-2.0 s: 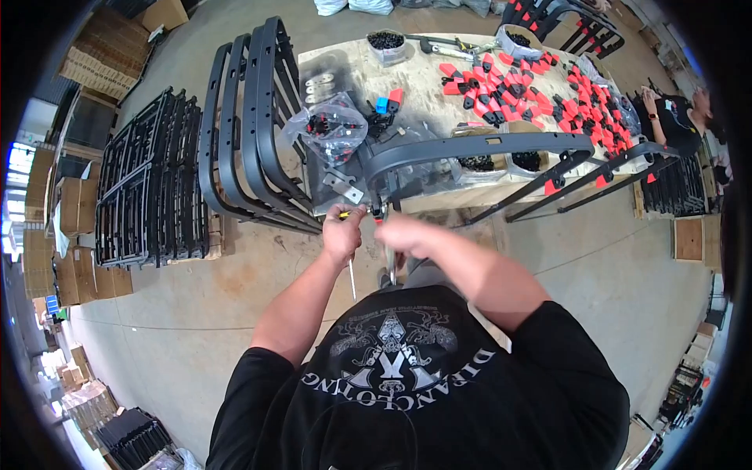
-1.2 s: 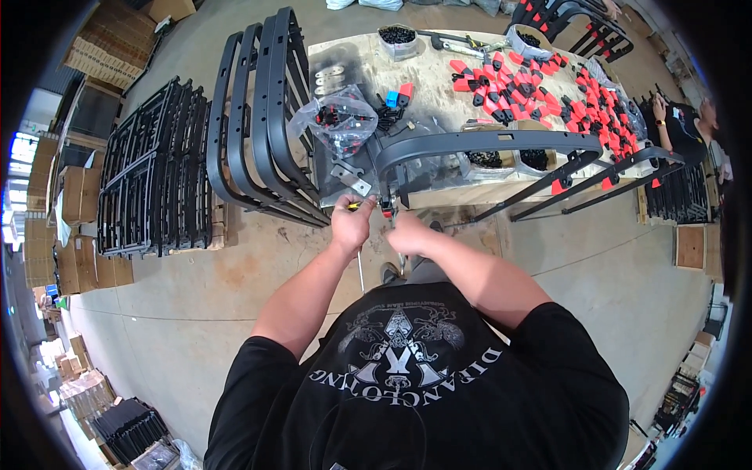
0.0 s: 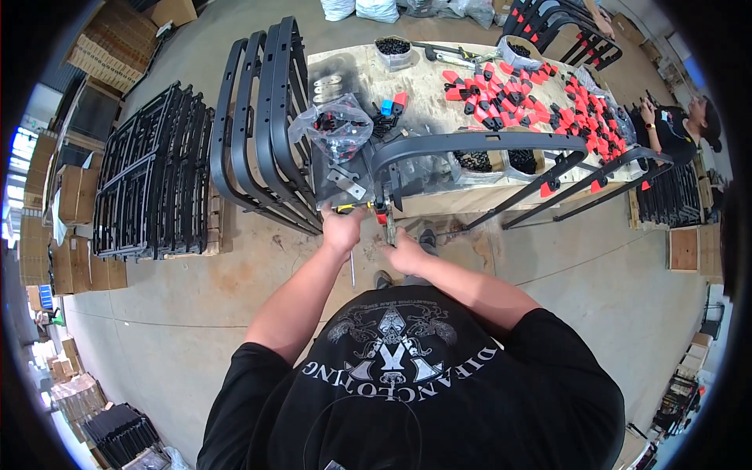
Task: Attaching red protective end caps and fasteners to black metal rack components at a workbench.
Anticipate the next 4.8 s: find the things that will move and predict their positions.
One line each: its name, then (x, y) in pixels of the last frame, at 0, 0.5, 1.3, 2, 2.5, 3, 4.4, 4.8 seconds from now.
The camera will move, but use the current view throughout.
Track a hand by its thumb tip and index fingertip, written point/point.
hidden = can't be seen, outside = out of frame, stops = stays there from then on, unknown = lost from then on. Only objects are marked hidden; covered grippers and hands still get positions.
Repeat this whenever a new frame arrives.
yellow-and-black T-handle wrench: (348, 214) (351, 212) (343, 210) (339, 209) (349, 196) (343, 206) (340, 204) (333, 244)
silver ratchet wrench: (391, 231) (390, 228) (491, 246) (556, 261) (549, 235) hidden (540, 241) (545, 243)
left hand: (358, 206)/(341, 204) (369, 232)/(358, 232) (367, 209)/(338, 203) (351, 207)/(327, 197) (374, 194)/(342, 193) (366, 199)/(340, 204) (360, 200)/(342, 199) (349, 213)/(328, 219)
right hand: (384, 247)/(397, 232) (384, 244)/(393, 239) (483, 243)/(480, 244) (550, 261)/(549, 263) (546, 251)/(543, 253) (514, 225)/(513, 232) (540, 259)/(541, 258) (544, 258)/(546, 259)

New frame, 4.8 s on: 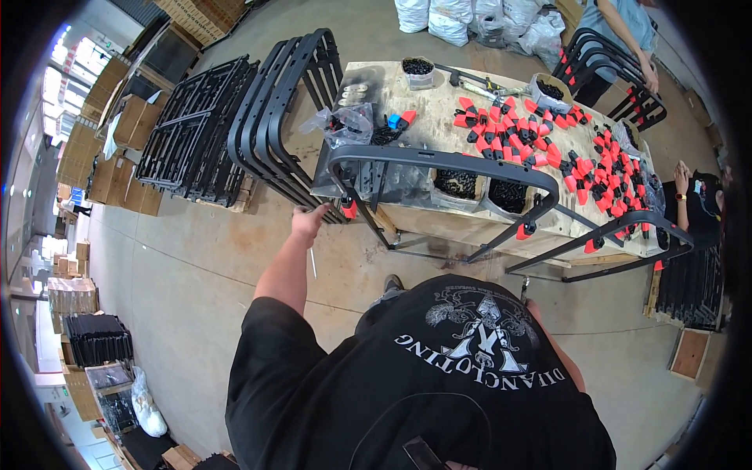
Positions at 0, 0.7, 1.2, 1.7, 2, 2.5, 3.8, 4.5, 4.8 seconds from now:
yellow-and-black T-handle wrench: (308, 229) (482, 231) (529, 242) (547, 230) (537, 228) (533, 227) (539, 232) stops
silver ratchet wrench: (524, 288) (495, 255) (498, 220) (496, 242) (506, 246) (512, 245) (518, 256) (502, 251) (511, 256)
left hand: (326, 207)/(312, 208) (488, 241)/(489, 226) (508, 237)/(502, 237) (509, 241)/(499, 219) (521, 239)/(515, 227) (521, 231)/(523, 233) (527, 249)/(524, 254) (506, 256)/(499, 252) (516, 251)/(513, 254)
right hand: (517, 303)/(521, 306) (493, 235)/(484, 232) (523, 246)/(513, 230) (551, 230)/(543, 232) (547, 222)/(535, 224) (543, 222)/(531, 224) (540, 221)/(533, 230) (528, 225)/(532, 234) (528, 223)/(535, 232)

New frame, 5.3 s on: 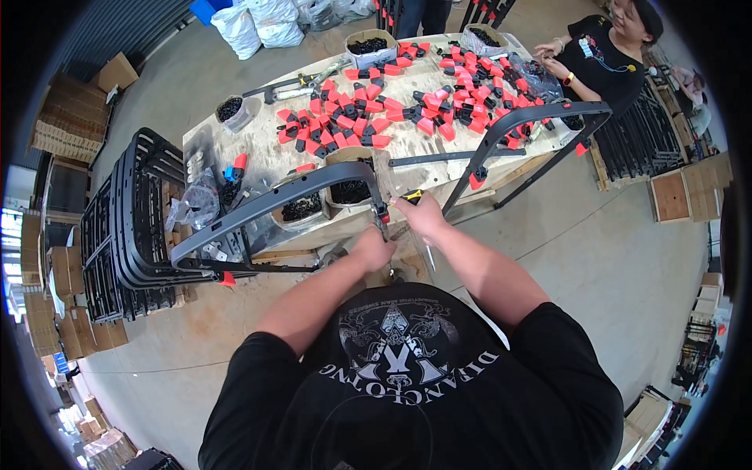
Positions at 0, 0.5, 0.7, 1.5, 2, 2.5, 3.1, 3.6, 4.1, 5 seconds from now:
yellow-and-black T-handle wrench: (414, 199) (411, 197) (410, 198) (406, 201) (407, 197) (444, 221) (337, 285) (275, 229) (269, 220) (269, 220)
silver ratchet wrench: (385, 241) (383, 236) (385, 240) (381, 233) (343, 253) (293, 259) (280, 277) hidden hidden hidden
left hand: (388, 240)/(378, 241) (393, 237)/(387, 245) (391, 241)/(383, 242) (394, 238)/(379, 230) (352, 245)/(350, 249) (302, 261)/(301, 260) (286, 288)/(284, 284) (250, 315)/(250, 312) (237, 269)/(230, 269) (241, 274)/(236, 273)
right hand: (396, 200)/(411, 201) (396, 200)/(409, 200) (394, 202)/(409, 200) (405, 233)/(417, 227) (407, 209)/(425, 180) (414, 201)/(431, 193) (305, 275)/(308, 271) (290, 255)/(296, 253) (385, 212)/(405, 207) (386, 224)/(402, 225)

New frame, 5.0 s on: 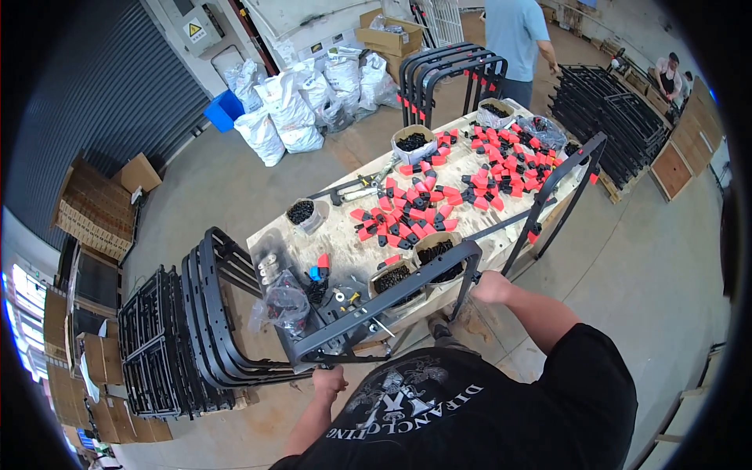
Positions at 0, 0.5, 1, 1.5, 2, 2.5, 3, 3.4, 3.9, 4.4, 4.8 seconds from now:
left hand: (340, 366)/(333, 367) (342, 367)/(338, 373) (320, 363)/(333, 372) (345, 367)/(331, 372) (343, 363)/(336, 360) (344, 363)/(337, 360) (344, 364)/(334, 359) (345, 372)/(330, 363) (272, 309)/(272, 311) (291, 306)/(283, 300) (294, 312)/(287, 306)
right hand: (473, 291)/(484, 289) (466, 290)/(474, 291) (474, 274)/(474, 286) (467, 286)/(480, 290) (474, 297)/(489, 300) (466, 288)/(476, 279) (490, 263)/(491, 253) (339, 247)/(342, 240) (360, 260)/(364, 254) (359, 266)/(362, 261) (360, 267)/(365, 262)

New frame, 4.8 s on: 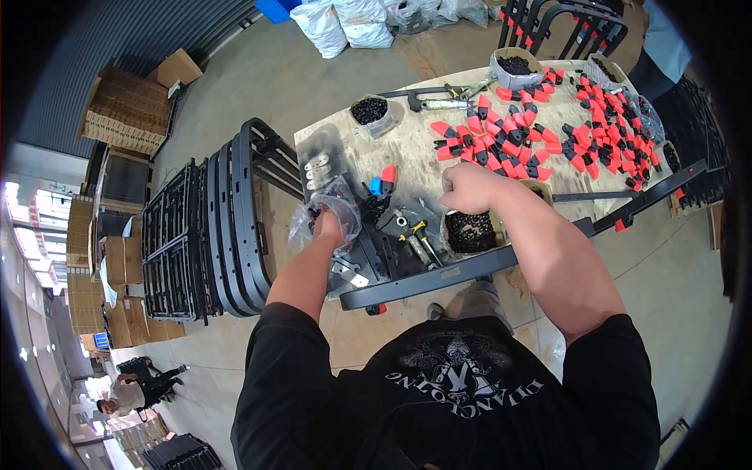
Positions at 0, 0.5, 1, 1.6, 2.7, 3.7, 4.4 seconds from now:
small red-and-black clip: hidden (346, 227) (444, 278) (442, 268) (446, 269) hidden hidden
left hand: (341, 225)/(333, 217) (349, 238)/(344, 223) (445, 288)/(454, 265) (444, 279)/(444, 265) (438, 278)/(443, 272) (497, 273)/(489, 248) (476, 254)/(469, 225)
right hand: (449, 199)/(452, 192) (446, 195)/(447, 183) (442, 191)/(447, 179) (442, 193)/(447, 185) (441, 192)/(449, 184) (439, 188)/(445, 180) (445, 190)/(449, 175)

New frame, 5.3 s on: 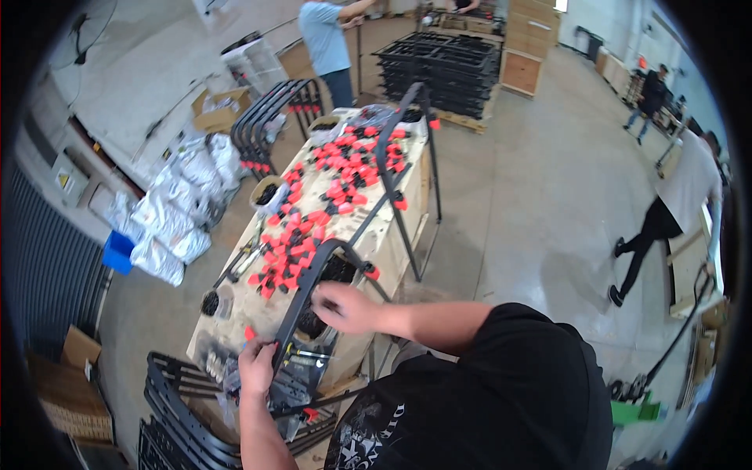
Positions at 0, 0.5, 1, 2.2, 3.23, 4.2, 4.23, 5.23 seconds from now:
black U-shaped metal rack frame: (298, 301) (299, 306) (261, 377) (274, 331) (282, 323) (354, 359) (354, 362) (442, 171)
small red-and-black clip: hidden hidden hidden hidden hidden (337, 403) (337, 410) (406, 235)
left hand: (271, 347)/(273, 345) (271, 343)/(276, 349) (278, 345)/(276, 345) (274, 345)/(274, 342) (274, 347)/(274, 345) (291, 451)/(300, 448) (289, 455)/(298, 453) (348, 301)/(361, 322)
right hand: (324, 312)/(328, 309) (421, 358)/(416, 350) unknown

